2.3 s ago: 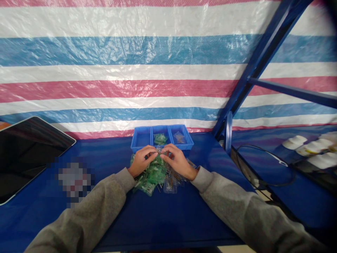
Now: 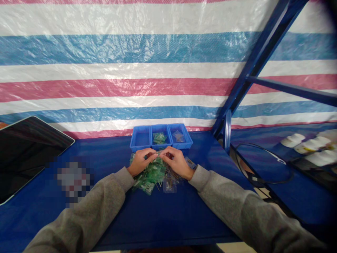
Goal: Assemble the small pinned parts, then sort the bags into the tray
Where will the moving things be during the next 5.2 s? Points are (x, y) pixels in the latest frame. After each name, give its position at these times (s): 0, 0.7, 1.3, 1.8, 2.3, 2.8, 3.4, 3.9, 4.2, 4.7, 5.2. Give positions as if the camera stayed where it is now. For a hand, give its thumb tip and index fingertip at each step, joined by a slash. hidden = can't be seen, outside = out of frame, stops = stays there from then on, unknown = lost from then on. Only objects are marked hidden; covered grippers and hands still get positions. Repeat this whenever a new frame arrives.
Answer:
small clear bag of pinned parts: (158, 155) (159, 155) (161, 152) (177, 136) stops
small clear bag of pinned parts: hidden hidden hidden hidden (171, 155) (162, 151) (159, 155) stops
left hand: (157, 156)/(157, 156) (157, 156)/(156, 158) (156, 154)/(157, 153) (155, 154)/(157, 151) (156, 154)/(157, 154) (157, 155)/(158, 149) (159, 157)/(158, 156) (158, 158)/(157, 158) (158, 157)/(159, 157) (157, 155)/(156, 155) (158, 156)/(157, 158)
right hand: (161, 156)/(162, 158) (161, 156)/(161, 158) (164, 150)/(163, 152) (180, 133)/(180, 131) (177, 162)/(174, 157) (166, 149)/(164, 151) (163, 155)/(161, 155) (162, 156)/(161, 158) (162, 156)/(161, 156) (163, 155)/(163, 156) (162, 156)/(164, 159)

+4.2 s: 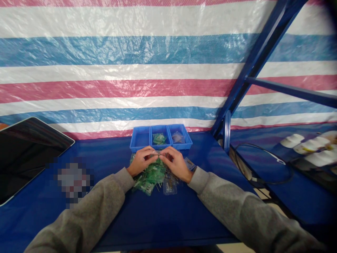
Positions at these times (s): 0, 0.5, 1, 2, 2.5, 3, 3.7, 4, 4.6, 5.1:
small clear bag of pinned parts: (158, 155) (159, 155) (159, 155) (158, 155) (160, 154) (177, 137) stops
thin metal pinned part: hidden hidden hidden hidden hidden (159, 188) (159, 188) (157, 188) (162, 155) (161, 153)
left hand: (158, 158)/(158, 157) (157, 156)/(156, 156) (157, 157)/(157, 159) (156, 156)/(157, 158) (155, 154)/(156, 154) (154, 153)/(155, 149) (154, 154)/(156, 151) (155, 154)/(157, 152) (154, 153)/(157, 153) (158, 157)/(158, 156)
right hand: (162, 157)/(161, 157) (163, 156)/(162, 157) (161, 157)/(163, 160) (161, 158)/(162, 160) (162, 154)/(162, 155) (181, 134)/(184, 131) (161, 192)/(165, 189) (160, 195)/(164, 195) (164, 158)/(164, 162) (167, 152)/(165, 153)

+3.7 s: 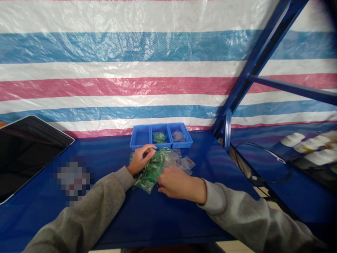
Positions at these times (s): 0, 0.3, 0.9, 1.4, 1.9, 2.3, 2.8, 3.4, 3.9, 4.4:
thin metal pinned part: (158, 187) (157, 187) (162, 154) (161, 151) (159, 150) (160, 151) (160, 151) (157, 150) (161, 149) (160, 151)
right hand: (161, 190)/(165, 187) (160, 194)/(164, 193) (164, 157)/(164, 161) (167, 150)/(166, 152) (165, 152)/(163, 153) (165, 152)/(163, 155) (165, 152)/(163, 157) (165, 151)/(164, 157) (166, 151)/(164, 156) (165, 152)/(162, 154)

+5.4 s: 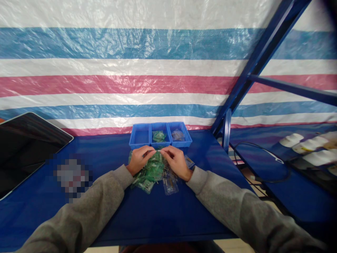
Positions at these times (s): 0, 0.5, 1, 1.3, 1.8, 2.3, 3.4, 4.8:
thin metal pinned part: (157, 150) (158, 151) (157, 151) (159, 149) (158, 150) (150, 141) hidden (140, 143)
small bag of green parts: hidden hidden hidden hidden hidden hidden (156, 169) (159, 151)
left hand: (155, 153)/(155, 153) (155, 154)/(156, 153) (153, 152)/(154, 152) (155, 154)/(157, 150) (156, 155)/(155, 151) (147, 146)/(147, 145) (147, 145)/(148, 144) (156, 155)/(153, 156)
right hand: (163, 152)/(161, 154) (163, 152)/(160, 156) (165, 151)/(162, 155) (165, 150)/(162, 154) (164, 151)/(161, 154) (165, 150)/(161, 151) (158, 183)/(156, 172) (162, 153)/(164, 157)

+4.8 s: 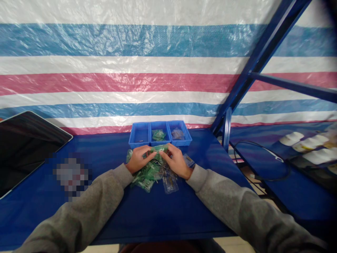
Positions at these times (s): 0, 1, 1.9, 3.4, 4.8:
left hand: (155, 154)/(152, 155) (155, 154)/(153, 156) (154, 152)/(152, 143) (156, 153)/(155, 144) (156, 154)/(151, 160)

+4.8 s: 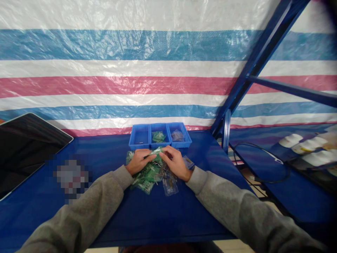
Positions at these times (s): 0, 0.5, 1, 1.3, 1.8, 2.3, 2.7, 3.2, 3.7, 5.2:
small bag of green parts: (157, 152) (157, 152) (158, 151) (158, 152) (158, 152) (158, 152) (158, 151) (158, 150) (156, 151) (158, 135)
left hand: (156, 157)/(151, 163) (155, 154)/(152, 159) (156, 155)/(155, 154) (155, 154)/(152, 158) (153, 152)/(151, 159) (154, 155)/(154, 151) (156, 157)/(154, 159) (156, 155)/(153, 161) (156, 155)/(153, 159) (148, 149)/(151, 147)
right hand: (161, 154)/(161, 157) (162, 154)/(162, 159) (162, 154)/(166, 161) (162, 154)/(163, 160) (167, 152)/(161, 144) (163, 152)/(166, 159) (161, 155)/(162, 158) (161, 155)/(159, 157) (159, 157)/(161, 159) (165, 161)/(167, 158)

